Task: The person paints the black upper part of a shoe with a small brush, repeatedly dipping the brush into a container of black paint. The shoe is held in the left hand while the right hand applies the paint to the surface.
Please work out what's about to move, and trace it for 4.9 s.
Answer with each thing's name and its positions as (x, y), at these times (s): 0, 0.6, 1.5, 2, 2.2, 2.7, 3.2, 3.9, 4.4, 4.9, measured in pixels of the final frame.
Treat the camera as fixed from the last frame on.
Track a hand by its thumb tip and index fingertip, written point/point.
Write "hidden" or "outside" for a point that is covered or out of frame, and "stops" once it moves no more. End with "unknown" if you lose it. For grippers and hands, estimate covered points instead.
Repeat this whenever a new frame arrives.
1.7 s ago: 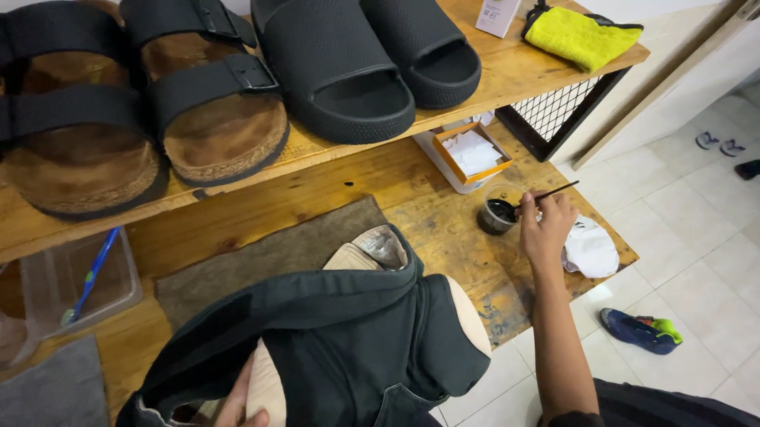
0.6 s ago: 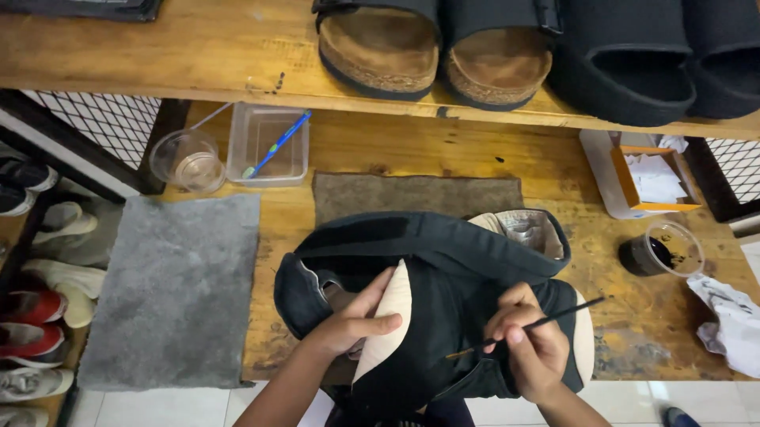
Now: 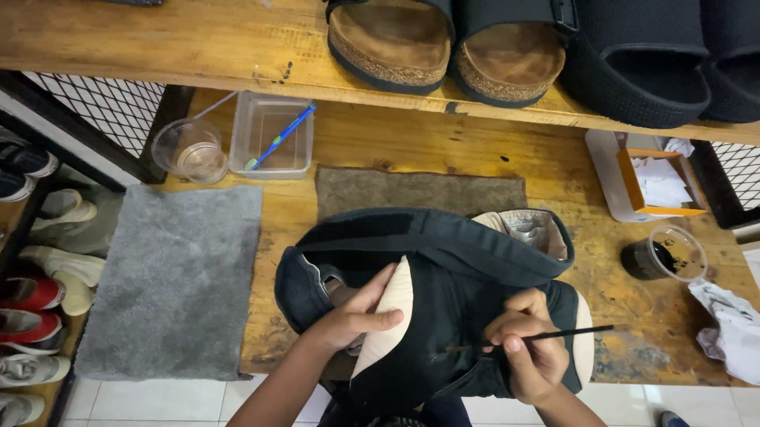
thin black paintbrush: (527, 339) (529, 350) (524, 369) (533, 369) (521, 373) (527, 380) (527, 382) (525, 382) (527, 386) (534, 382)
right hand: (512, 337)/(495, 342) (510, 348)/(495, 350) (502, 364)/(488, 365) (509, 362)/(493, 362) (498, 367)/(484, 367) (499, 373)/(484, 374) (498, 374)/(483, 372) (499, 372)/(483, 376) (501, 378)/(485, 378) (511, 372)/(494, 374)

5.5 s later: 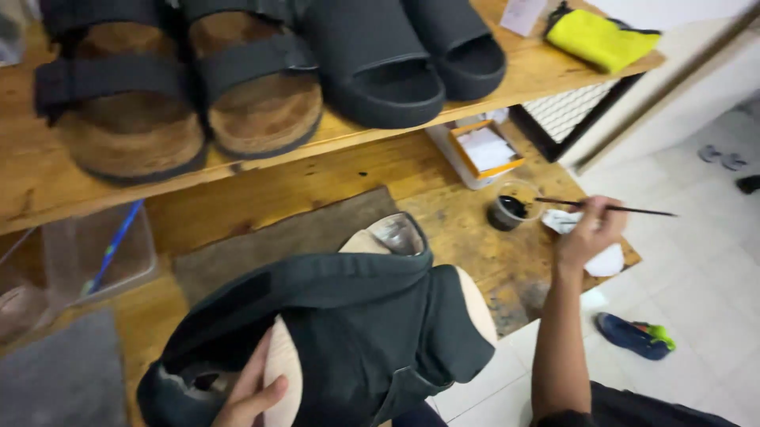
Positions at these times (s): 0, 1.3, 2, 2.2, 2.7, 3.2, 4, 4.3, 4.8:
black fabric shoe with cream trim: (332, 332) (338, 323) (329, 344) (328, 346) (322, 348) (322, 347) (330, 343) (332, 331) (338, 323)
thin black paintbrush: (603, 208) (556, 198) (439, 315) (396, 344) (389, 349) (390, 363) (555, 258) (582, 199) (548, 194)
left hand: (284, 379)/(277, 329) (282, 376)/(278, 325) (292, 371)/(290, 318) (291, 374)/(291, 317) (285, 377)/(292, 315) (285, 376)/(292, 315) (292, 376)/(288, 324) (285, 377)/(282, 328) (285, 377)/(281, 324)
right hand: (603, 199)/(585, 208) (546, 191)/(533, 206) (433, 317)/(422, 328) (382, 353)/(377, 360) (371, 357)/(367, 364) (370, 368)/(366, 375) (534, 250)/(525, 253) (580, 191)/(563, 204) (537, 190)/(529, 209)

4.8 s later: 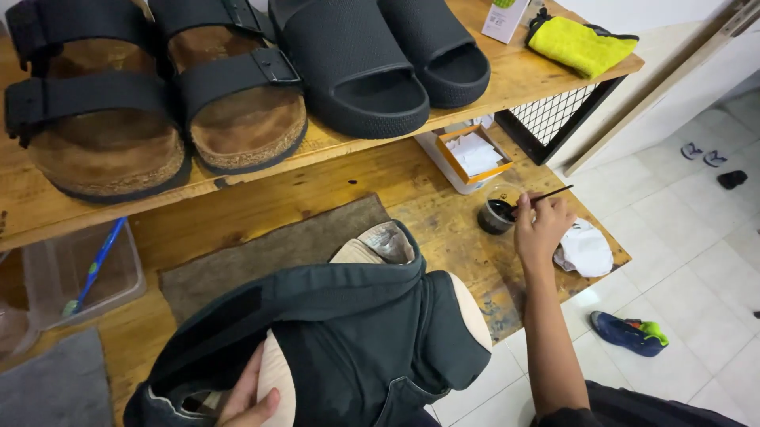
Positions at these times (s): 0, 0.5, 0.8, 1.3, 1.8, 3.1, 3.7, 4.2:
black fabric shoe with cream trim: (330, 337) (330, 346) (330, 354) (313, 367) stops
thin black paintbrush: (536, 199) (563, 205) (542, 232) (384, 342) (369, 353) (383, 383) (388, 395) (387, 380)
left hand: (276, 395)/(271, 340) (281, 390)/(274, 342) (285, 388)/(281, 336) stops
right hand: (524, 195)/(517, 214) (562, 199)/(552, 205) (549, 228)/(542, 235) (374, 347)/(368, 358) (356, 359)/(351, 368) (362, 388)/(358, 392) (360, 399)/(358, 403) (365, 381)/(359, 385)

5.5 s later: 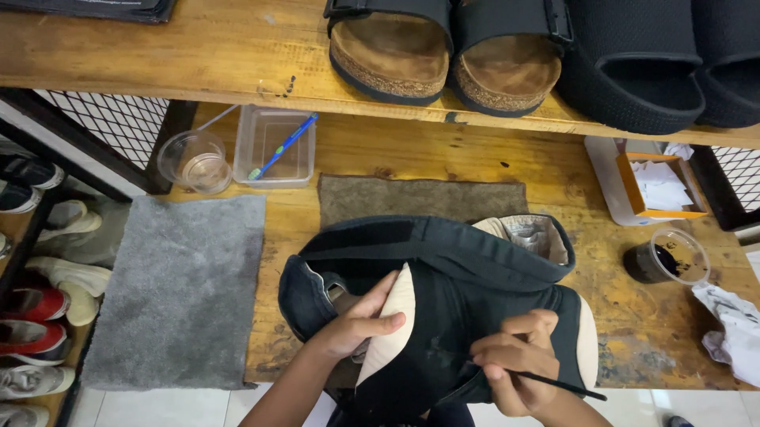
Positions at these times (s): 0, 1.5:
right hand: (494, 362)/(480, 363) (477, 391)/(462, 382)

